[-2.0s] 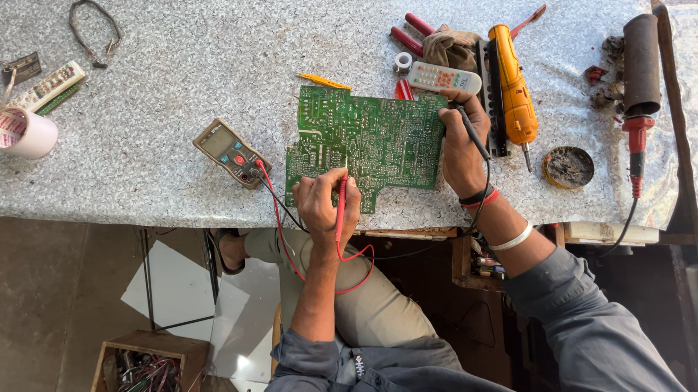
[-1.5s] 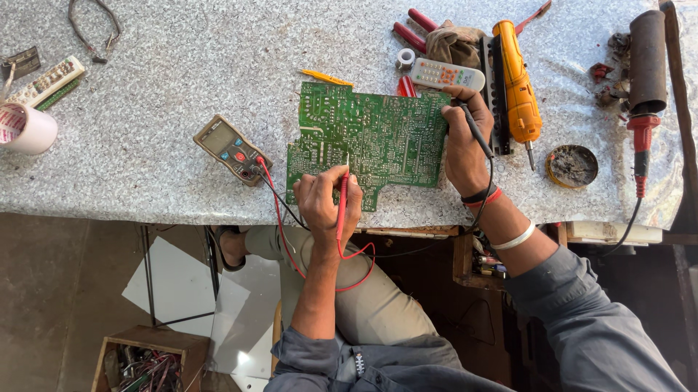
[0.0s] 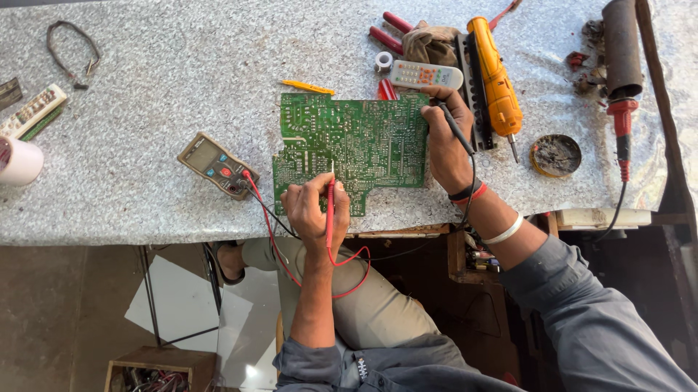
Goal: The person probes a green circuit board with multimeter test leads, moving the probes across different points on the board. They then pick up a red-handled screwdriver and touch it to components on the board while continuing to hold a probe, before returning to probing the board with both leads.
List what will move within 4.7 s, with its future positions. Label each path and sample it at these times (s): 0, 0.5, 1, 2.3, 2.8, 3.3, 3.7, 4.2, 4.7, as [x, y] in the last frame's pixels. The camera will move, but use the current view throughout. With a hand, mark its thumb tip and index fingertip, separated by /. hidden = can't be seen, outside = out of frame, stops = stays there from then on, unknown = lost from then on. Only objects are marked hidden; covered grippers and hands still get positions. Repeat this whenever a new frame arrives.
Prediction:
red multimeter probe: [330, 212] [326, 213] [316, 216] [331, 210] stops
black multimeter probe: [456, 127] [449, 130] [435, 133] [455, 128] stops
green circuit board: [351, 145] [345, 149] [338, 149] [351, 146] stops
right hand: [427, 109]/[422, 96] [422, 111]/[418, 98] [414, 114]/[410, 98] [427, 109]/[422, 96] stops

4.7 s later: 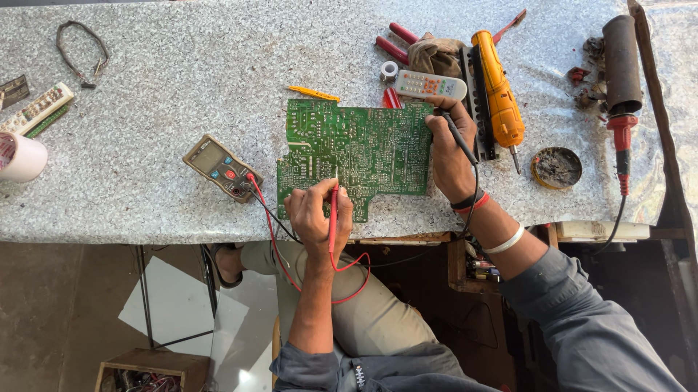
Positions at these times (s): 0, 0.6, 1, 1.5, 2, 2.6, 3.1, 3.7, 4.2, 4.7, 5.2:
black multimeter probe: [459, 138] [460, 137] [460, 138] [447, 168] [431, 167] [426, 166] [422, 162] stops
right hand: [431, 119]/[427, 105] [431, 118]/[427, 104] [432, 118]/[429, 104] [426, 134]/[398, 121] [400, 147]/[404, 141] [398, 151]/[396, 137] [389, 153]/[392, 147] stops

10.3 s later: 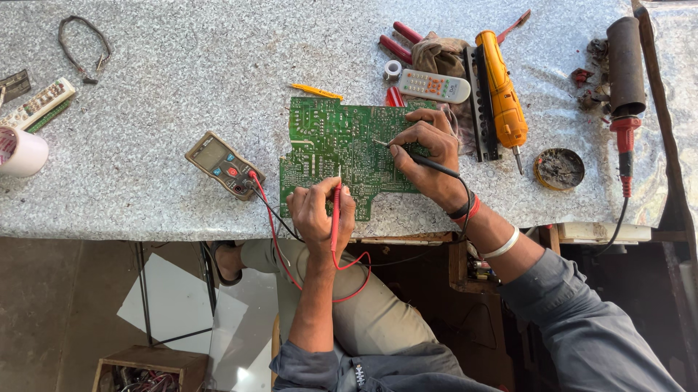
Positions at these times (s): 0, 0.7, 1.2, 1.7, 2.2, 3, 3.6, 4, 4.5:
red multimeter probe: [336, 218] [336, 218] [336, 218] [338, 217] [340, 216] [341, 221] [343, 229] [339, 232] [338, 227]
black multimeter probe: [425, 161] [425, 162] [426, 162] [429, 162] [429, 165] [441, 166] [433, 165] stops
left hand: [347, 189]/[338, 180] [347, 189]/[338, 181] [347, 189]/[338, 181] [348, 190]/[340, 182] [350, 188]/[343, 181] [352, 190]/[344, 185] [357, 200]/[356, 191] [352, 206]/[352, 201] [348, 195]/[346, 190]

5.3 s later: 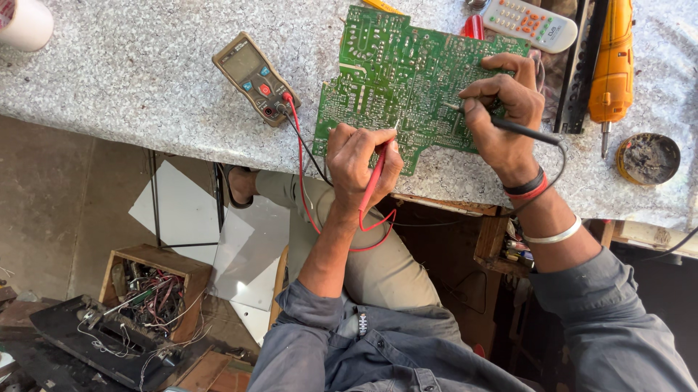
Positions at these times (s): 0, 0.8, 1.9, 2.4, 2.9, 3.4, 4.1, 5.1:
red multimeter probe: [375, 174] [386, 158] [386, 172] [376, 171] [365, 158] [375, 158] [358, 164] [367, 162]
black multimeter probe: [515, 127] [531, 124] [522, 126] [520, 127] [522, 127] [519, 126] [530, 127] [533, 111]
left hand: [395, 142]/[393, 134] [411, 143]/[399, 132] [405, 148]/[394, 145] [397, 142]/[389, 141] [381, 128]/[368, 120] [389, 127]/[382, 117] [377, 132]/[359, 135] [390, 132]/[379, 134]
right hand: [473, 103]/[469, 100] [494, 108]/[473, 100] [484, 102]/[473, 102] [483, 103]/[472, 103] [485, 102]/[472, 101] [484, 102]/[472, 101] [494, 97]/[483, 97] [499, 81]/[485, 84]

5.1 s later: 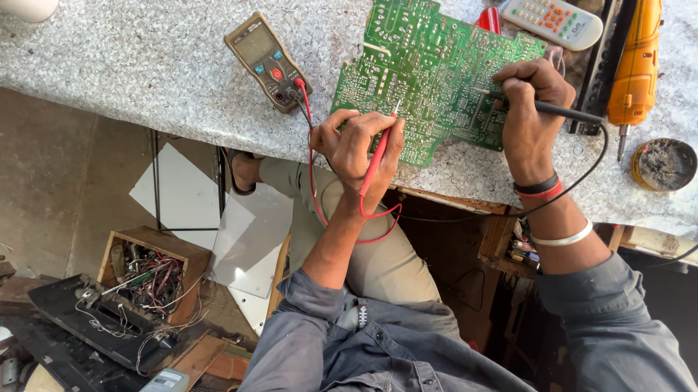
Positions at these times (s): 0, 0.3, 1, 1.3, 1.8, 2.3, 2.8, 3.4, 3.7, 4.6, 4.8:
black multimeter probe: [551, 109] [591, 88] [580, 65] [584, 59] [574, 64] [573, 64] [573, 63] [572, 65] stops
left hand: [403, 122]/[392, 123] [401, 122]/[390, 123] [401, 121]/[389, 122] [402, 120]/[389, 121] [401, 119]/[391, 124] [400, 125]/[391, 130] [402, 128]/[392, 132] [404, 125]/[393, 130] [404, 125]/[393, 129] [394, 113]/[391, 91] [391, 118]/[395, 90]
right hand: [518, 76]/[502, 78] [567, 37]/[577, 53] [555, 32]/[576, 23] [558, 31]/[574, 18] [545, 40]/[558, 24] [545, 41]/[554, 30] [543, 43]/[550, 34] [542, 46]/[550, 35] [542, 47]/[550, 36] [541, 44]/[550, 35] [544, 42]/[556, 31]

